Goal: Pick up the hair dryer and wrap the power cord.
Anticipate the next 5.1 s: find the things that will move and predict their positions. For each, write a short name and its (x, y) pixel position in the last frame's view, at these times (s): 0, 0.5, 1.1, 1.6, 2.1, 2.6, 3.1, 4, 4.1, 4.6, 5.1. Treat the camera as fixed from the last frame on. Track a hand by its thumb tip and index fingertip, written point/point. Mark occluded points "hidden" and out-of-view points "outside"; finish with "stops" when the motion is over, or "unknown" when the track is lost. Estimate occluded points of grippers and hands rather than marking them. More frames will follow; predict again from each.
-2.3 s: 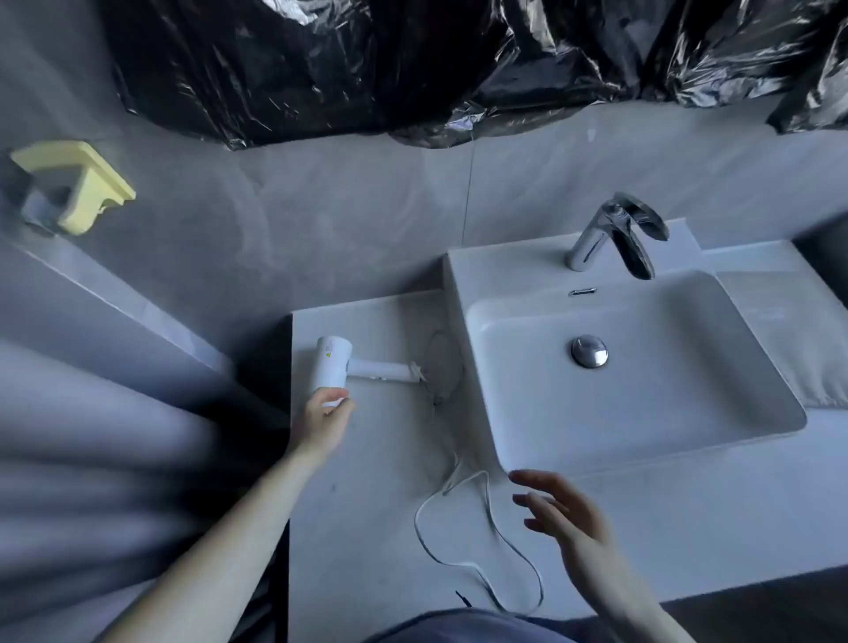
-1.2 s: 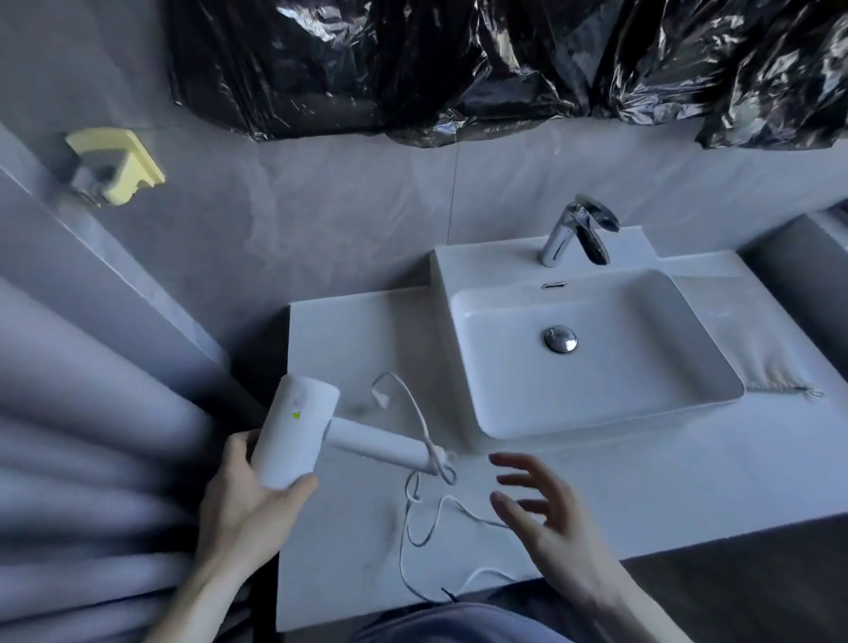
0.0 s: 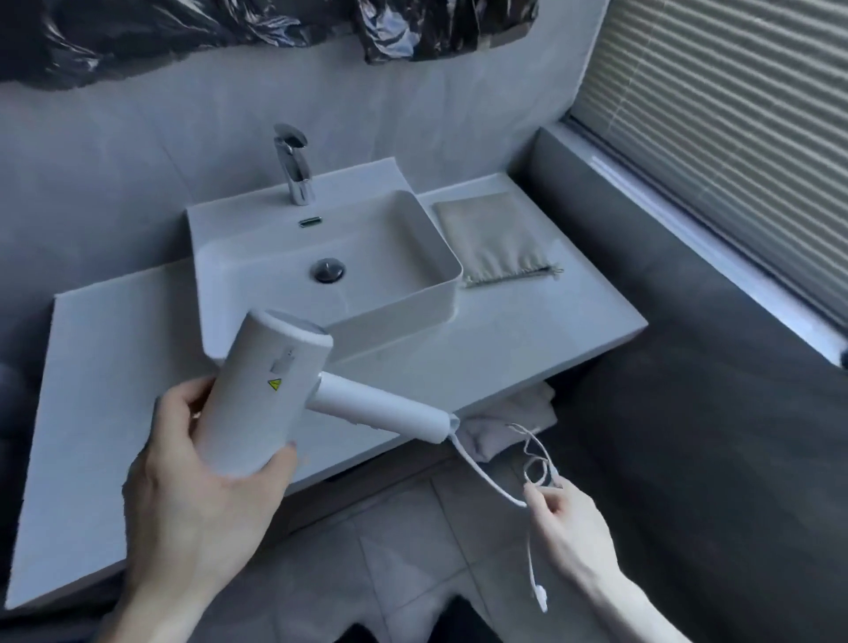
white corded hair dryer: (294, 387) hidden hidden (372, 613) outside outside (305, 637) outside outside outside outside

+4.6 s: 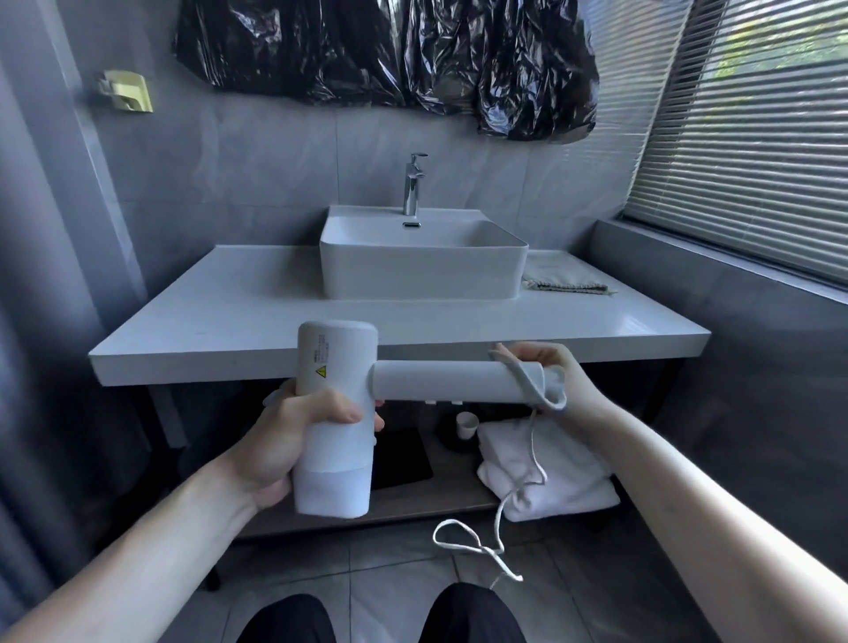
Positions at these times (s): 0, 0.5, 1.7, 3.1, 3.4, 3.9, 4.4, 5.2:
white corded hair dryer: (363, 382) (342, 343) (373, 388) (331, 355) (334, 369) (351, 400) (355, 413) (331, 344)
left hand: (359, 423)/(380, 406) (355, 372)/(358, 361) (378, 422)/(369, 410) (345, 379)/(336, 374) (349, 394)/(335, 387) (360, 432)/(349, 418) (355, 460)/(358, 451) (343, 375)/(346, 364)
right hand: (487, 352)/(503, 386) (467, 409)/(450, 444) (491, 327)/(501, 347) (455, 426)/(454, 462) (479, 397)/(478, 427) (485, 357)/(497, 379) (488, 359)/(505, 384) (462, 411)/(440, 454)

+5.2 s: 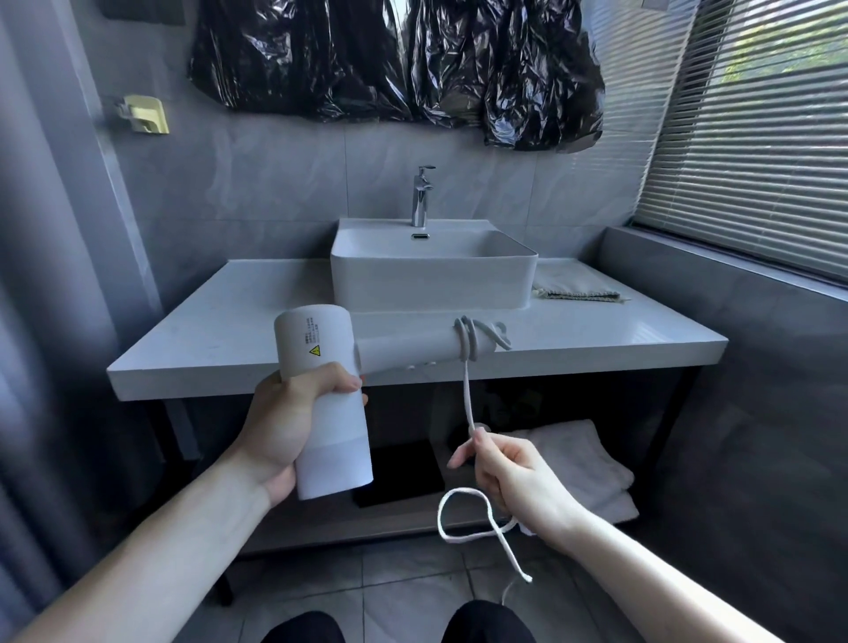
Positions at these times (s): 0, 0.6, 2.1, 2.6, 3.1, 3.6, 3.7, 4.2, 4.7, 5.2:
white corded hair dryer: (344, 358) (332, 378) (354, 411) (333, 381) (329, 393) (354, 431) (359, 435) (372, 443) (355, 421) (338, 390)
left hand: (357, 389)/(359, 377) (348, 401)/(337, 394) (357, 461)/(368, 441) (349, 417)/(341, 406) (341, 422)/(326, 408) (364, 466)/(345, 441) (366, 472)/(349, 442) (377, 481)/(362, 462) (361, 476)/(367, 453) (352, 423)/(342, 407)
right hand: (476, 424)/(455, 468) (470, 456)/(456, 471) (493, 422)/(494, 438) (473, 448)/(459, 476) (472, 447)/(488, 494) (491, 382)/(498, 411) (496, 364)/(495, 387) (501, 344)/(493, 348) (491, 425)/(487, 431) (466, 454)/(456, 493)

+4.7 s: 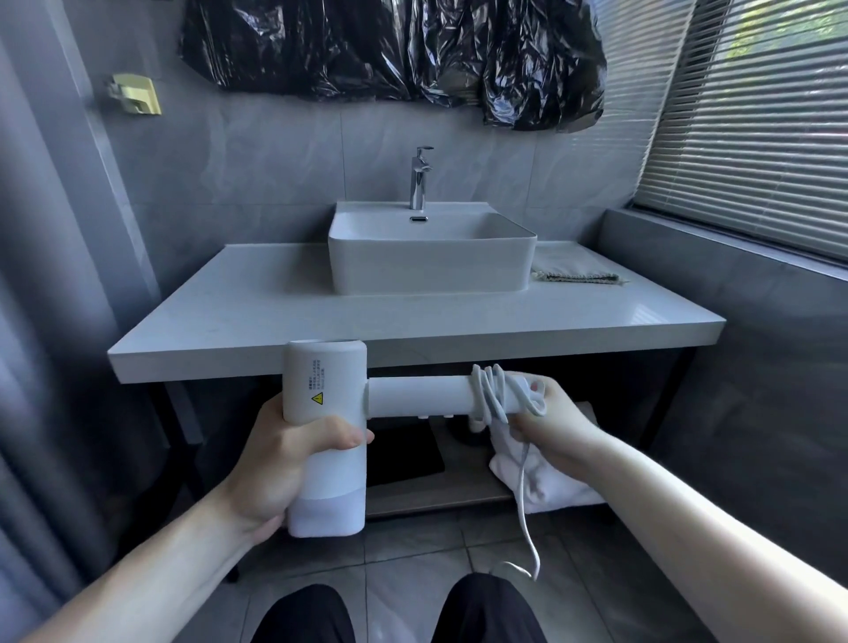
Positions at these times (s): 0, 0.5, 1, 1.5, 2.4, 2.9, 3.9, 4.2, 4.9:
white corded hair dryer: (354, 398) (337, 368) (330, 386) (351, 418) (345, 391) (324, 369) (383, 442) (367, 427) (328, 388)
left hand: (360, 449)/(366, 429) (351, 400)/(341, 384) (342, 416)/(329, 401) (361, 455)/(343, 429) (346, 443)/(363, 423) (341, 403)/(335, 394) (383, 484)/(369, 455) (371, 475)/(371, 457) (341, 424)/(349, 410)
right hand: (489, 401)/(485, 408) (464, 429)/(454, 468) (480, 419)/(503, 457) (484, 372)/(498, 396) (474, 412)/(481, 426) (454, 450)/(460, 497) (493, 350)/(514, 392) (495, 363)/(506, 410) (464, 446)/(455, 489)

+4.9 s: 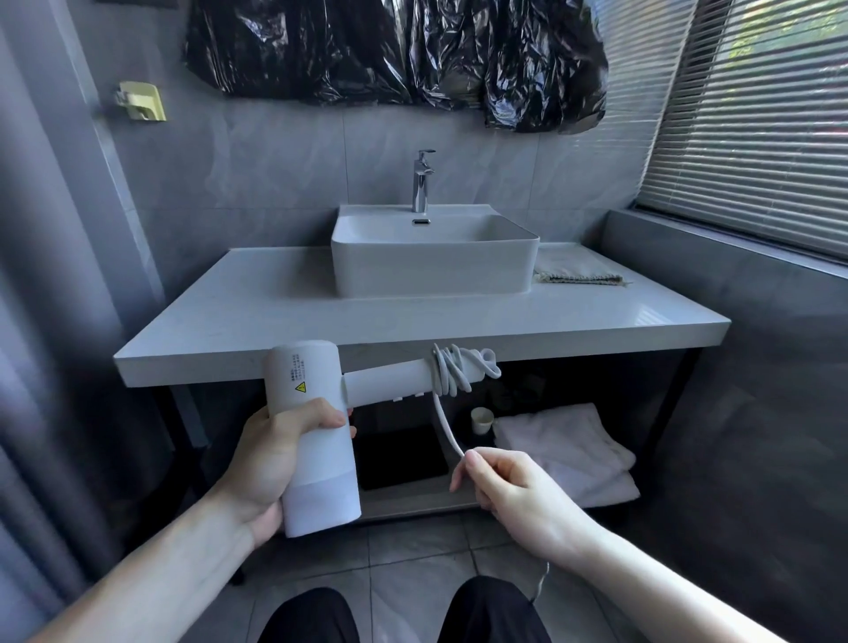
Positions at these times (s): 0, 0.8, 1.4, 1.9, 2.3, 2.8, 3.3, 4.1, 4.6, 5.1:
white corded hair dryer: (331, 391) (346, 424) (366, 439) (354, 426) (345, 399) (343, 421) (374, 449) (377, 460) (361, 430) (324, 408)
left hand: (344, 427)/(352, 413) (355, 462)/(342, 440) (370, 487)/(364, 462) (355, 480)/(367, 459) (358, 442)/(351, 420) (355, 455)/(338, 432) (377, 489)/(358, 456) (381, 507)/(365, 472) (365, 487)/(368, 464) (336, 445)/(321, 427)
right hand: (467, 448)/(459, 491) (488, 399)/(512, 442) (486, 369)/(494, 399) (488, 427)/(496, 458) (461, 480)/(454, 517) (479, 456)/(502, 484) (482, 384)/(506, 412) (469, 388)/(486, 410) (492, 450)/(502, 466) (464, 494)/(501, 544)

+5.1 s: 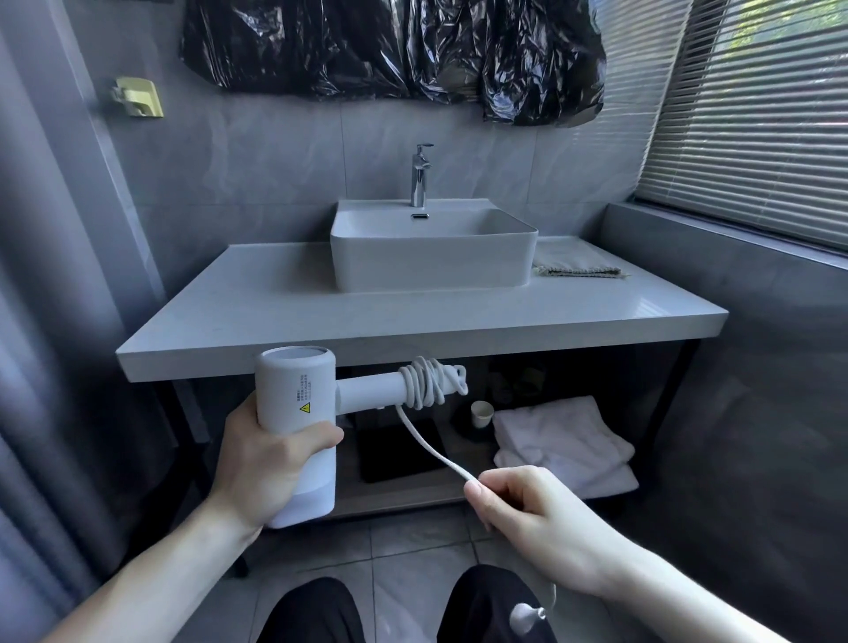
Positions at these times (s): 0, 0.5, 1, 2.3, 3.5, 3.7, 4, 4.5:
white corded hair dryer: (326, 398) (358, 454) (365, 458) (350, 442) (346, 427) (357, 427) (368, 425) (380, 425)
left hand: (338, 434)/(322, 417) (361, 493)/(348, 460) (362, 507)/(365, 482) (353, 480)/(334, 451) (355, 474)/(358, 457) (372, 467)/(366, 448) (385, 455)/(380, 450) (398, 449)/(393, 453)
right hand: (464, 481)/(500, 529) (504, 388)/(531, 436) (489, 373)/(506, 419) (488, 433)/(488, 440) (464, 450)/(464, 474) (469, 441)/(471, 422) (469, 448)/(509, 363) (465, 452)/(464, 392)

